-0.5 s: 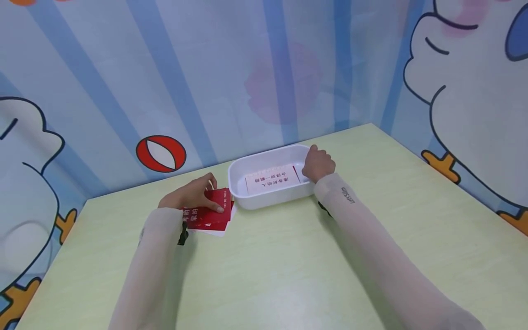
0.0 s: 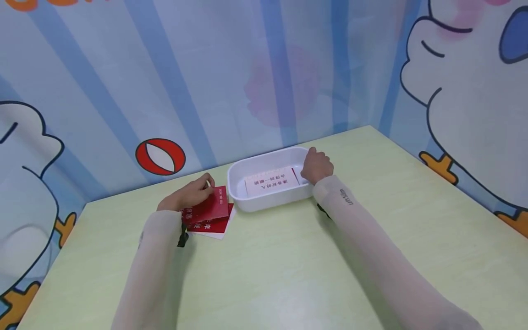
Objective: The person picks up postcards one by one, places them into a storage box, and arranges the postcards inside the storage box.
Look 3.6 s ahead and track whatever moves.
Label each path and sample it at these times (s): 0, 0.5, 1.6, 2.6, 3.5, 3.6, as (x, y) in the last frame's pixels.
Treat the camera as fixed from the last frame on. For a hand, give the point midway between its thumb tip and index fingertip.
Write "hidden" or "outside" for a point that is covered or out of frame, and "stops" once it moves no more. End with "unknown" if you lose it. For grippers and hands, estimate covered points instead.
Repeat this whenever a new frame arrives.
red postcard with white text at one end: (205, 206) (204, 195) (236, 180) (261, 169) (273, 173) (273, 172)
left hand: (219, 189) (216, 180) (243, 167) (263, 154) (271, 160) (272, 161)

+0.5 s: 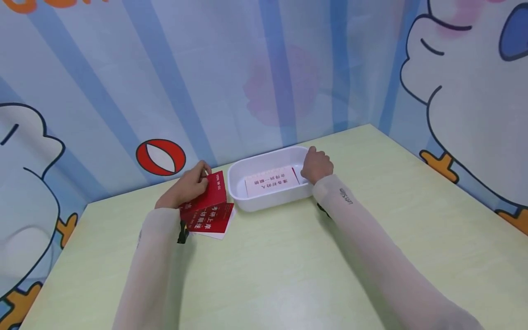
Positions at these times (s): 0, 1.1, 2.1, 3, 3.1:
red postcard with white text at one end: (204, 194) (235, 179) (261, 169) (272, 172) (272, 172)
left hand: (216, 180) (243, 167) (263, 153) (271, 160) (272, 161)

